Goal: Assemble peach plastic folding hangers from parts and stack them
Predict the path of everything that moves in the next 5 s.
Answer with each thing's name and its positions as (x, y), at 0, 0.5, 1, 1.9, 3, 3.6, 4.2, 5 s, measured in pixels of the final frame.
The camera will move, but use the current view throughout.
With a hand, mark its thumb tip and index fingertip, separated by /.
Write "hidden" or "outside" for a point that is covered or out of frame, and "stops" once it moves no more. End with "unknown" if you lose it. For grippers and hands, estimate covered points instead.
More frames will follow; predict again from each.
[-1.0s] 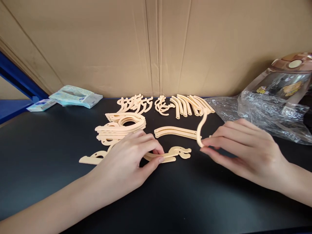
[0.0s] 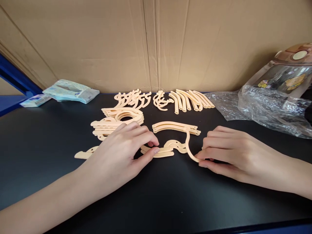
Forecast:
peach plastic hanger hook: (188, 149) (189, 152) (183, 169) (188, 135) (206, 134) (209, 130) (219, 119) (217, 111)
peach curved grooved hanger arm: (175, 128) (175, 128) (175, 128) (175, 128) (175, 128) (172, 130) (170, 138) (167, 164)
left hand: (155, 146)/(155, 149) (156, 146)/(157, 147) (162, 151)/(175, 138) (167, 161)/(176, 155) (158, 140)/(159, 140) (158, 143)/(158, 139) (152, 131)/(158, 126) (157, 127)/(161, 138)
right hand: (202, 161)/(201, 164) (206, 164)/(203, 166) (205, 178)/(200, 179) (202, 137)/(207, 155) (205, 124)/(198, 128) (209, 116)/(197, 117) (218, 106)/(207, 102) (212, 113)/(199, 118)

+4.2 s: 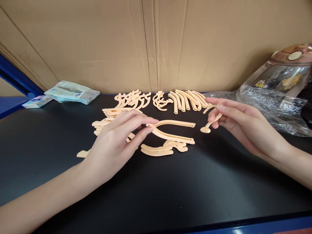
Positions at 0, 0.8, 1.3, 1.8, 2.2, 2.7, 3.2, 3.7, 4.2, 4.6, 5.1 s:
peach plastic hanger hook: (216, 118) (213, 110) (191, 114) (184, 121) (185, 122) (184, 123) (182, 125) (185, 119) (186, 119) (187, 116) (154, 116)
peach curved grooved hanger arm: (169, 137) (166, 161) (162, 133) (170, 151) (172, 151) (171, 151) (157, 152) (158, 149) (166, 148) (158, 144) (123, 175)
left hand: (152, 130)/(157, 125) (157, 126)/(160, 137) (164, 127)/(151, 142) (164, 152)/(176, 147) (163, 153)/(178, 146) (161, 152)/(177, 143) (159, 152)/(187, 150) (160, 151)/(182, 144) (164, 152)/(172, 144) (159, 146)/(168, 139) (155, 144)/(159, 131)
right hand: (215, 105)/(205, 102) (209, 112)/(197, 117) (187, 112)/(185, 121) (180, 121)/(182, 128) (179, 123)/(182, 129) (179, 125)/(183, 131) (175, 130)/(183, 136) (177, 124)/(184, 130) (178, 125)/(186, 128) (178, 124)/(183, 127) (181, 125)/(181, 125)

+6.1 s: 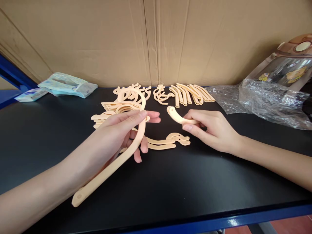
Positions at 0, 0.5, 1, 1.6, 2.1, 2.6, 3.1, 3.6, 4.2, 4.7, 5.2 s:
peach plastic hanger hook: (143, 99) (152, 106) (162, 112) (164, 110) (163, 106) (161, 100) (158, 104) (170, 131) (173, 118) (175, 121) (175, 128)
peach curved grooved hanger arm: (118, 162) (125, 164) (132, 165) (134, 168) (141, 168) (144, 159) (145, 162) (155, 191) (178, 170) (174, 142) (174, 140)
peach curved grooved hanger arm: (182, 121) (178, 138) (178, 137) (179, 139) (180, 140) (179, 136) (185, 123) (180, 127) (180, 119) (175, 112) (176, 119)
right hand: (182, 125)/(188, 130) (179, 142)/(184, 139) (178, 142)/(184, 138) (178, 146)/(184, 137) (178, 148)/(186, 139) (179, 141)/(183, 137) (179, 133)/(183, 113) (183, 148)/(170, 144) (190, 137)/(180, 138) (190, 123)/(180, 128) (181, 143)/(188, 140)

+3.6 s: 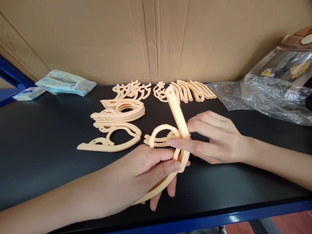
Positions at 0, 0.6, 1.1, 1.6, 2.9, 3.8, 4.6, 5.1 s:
peach plastic hanger hook: (171, 128) (174, 115) (176, 118) (176, 125) (179, 115) (179, 119) stops
peach curved grooved hanger arm: (157, 189) (179, 167) (175, 139) (175, 137) (179, 128) (182, 127) (177, 126) (177, 126)
peach curved grooved hanger arm: (181, 124) (182, 116) (175, 108) (177, 116) (179, 109) (180, 114) (181, 113) (176, 115)
flat peach notched hanger extension: (167, 136) (167, 136) hidden hidden (169, 134) (164, 134) (168, 153) (148, 119)
flat peach notched hanger extension: (167, 144) (167, 144) (167, 144) (167, 144) (169, 140) (171, 157) stops
left hand: (181, 161)/(185, 179) (188, 174)/(189, 171) (170, 146)/(174, 142) (165, 136)/(164, 131) (162, 141)/(163, 143) (153, 123)/(159, 126) (175, 158)/(164, 154) (150, 119)/(141, 134)
right hand: (184, 145)/(171, 141) (191, 134)/(181, 135) (191, 120)/(181, 126) (182, 140)/(189, 137) (185, 120)/(179, 120) (186, 119)/(181, 116) (180, 149)/(183, 146) (181, 130)/(174, 121)

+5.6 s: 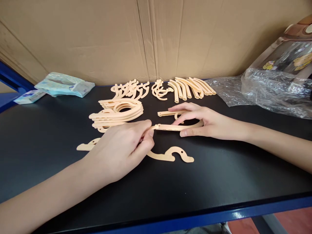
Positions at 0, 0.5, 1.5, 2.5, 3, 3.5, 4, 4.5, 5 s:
peach plastic hanger hook: (176, 117) (174, 120) (174, 122) (174, 128) (172, 124) (171, 119) (174, 118) (172, 117) (170, 118)
peach curved grooved hanger arm: (176, 128) (178, 132) (179, 135) (180, 138) (178, 136) (181, 139) (182, 136) (182, 141) (178, 137)
peach curved grooved hanger arm: (175, 113) (175, 116) (175, 118) (175, 124) (173, 119) (172, 114) (175, 112) (177, 110) (170, 112)
flat peach notched hanger extension: (151, 129) (147, 131) (150, 137) hidden hidden hidden (165, 116) (174, 123) (176, 122)
left hand: (150, 130)/(140, 143) (160, 133)/(139, 144) (159, 139)/(140, 148) (159, 145)/(147, 149) (148, 139)/(147, 146) (154, 145)/(156, 150) (143, 136)/(166, 138) (166, 153)/(175, 137) (159, 145)/(176, 134)
right hand: (181, 138)/(173, 130) (184, 141)/(171, 131) (185, 144)/(172, 134) (186, 147)/(174, 140) (183, 145)/(173, 136) (186, 148)/(171, 127) (185, 145)/(168, 116) (184, 151)/(165, 114) (183, 145)/(172, 98)

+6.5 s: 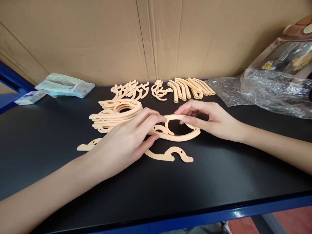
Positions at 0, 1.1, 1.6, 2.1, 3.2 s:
peach plastic hanger hook: (167, 124) (169, 130) (169, 131) (169, 128) hidden
peach curved grooved hanger arm: (178, 138) (155, 123) (157, 119) stops
peach curved grooved hanger arm: (175, 117) (171, 137) (169, 144) (171, 140) (183, 143)
flat peach notched hanger extension: (162, 129) (162, 119) (165, 118) (164, 117) (166, 120)
flat peach notched hanger extension: (169, 156) (169, 156) (168, 157) (204, 153) (219, 131)
left hand: (154, 133)/(164, 124) (167, 144)/(168, 127) (167, 147)/(168, 129) (166, 142)/(169, 128) (189, 145)/(191, 144)
right hand: (181, 121)/(176, 117) (180, 132)/(171, 129) (176, 153)/(179, 140) (194, 144)/(190, 151) (219, 139)/(222, 138)

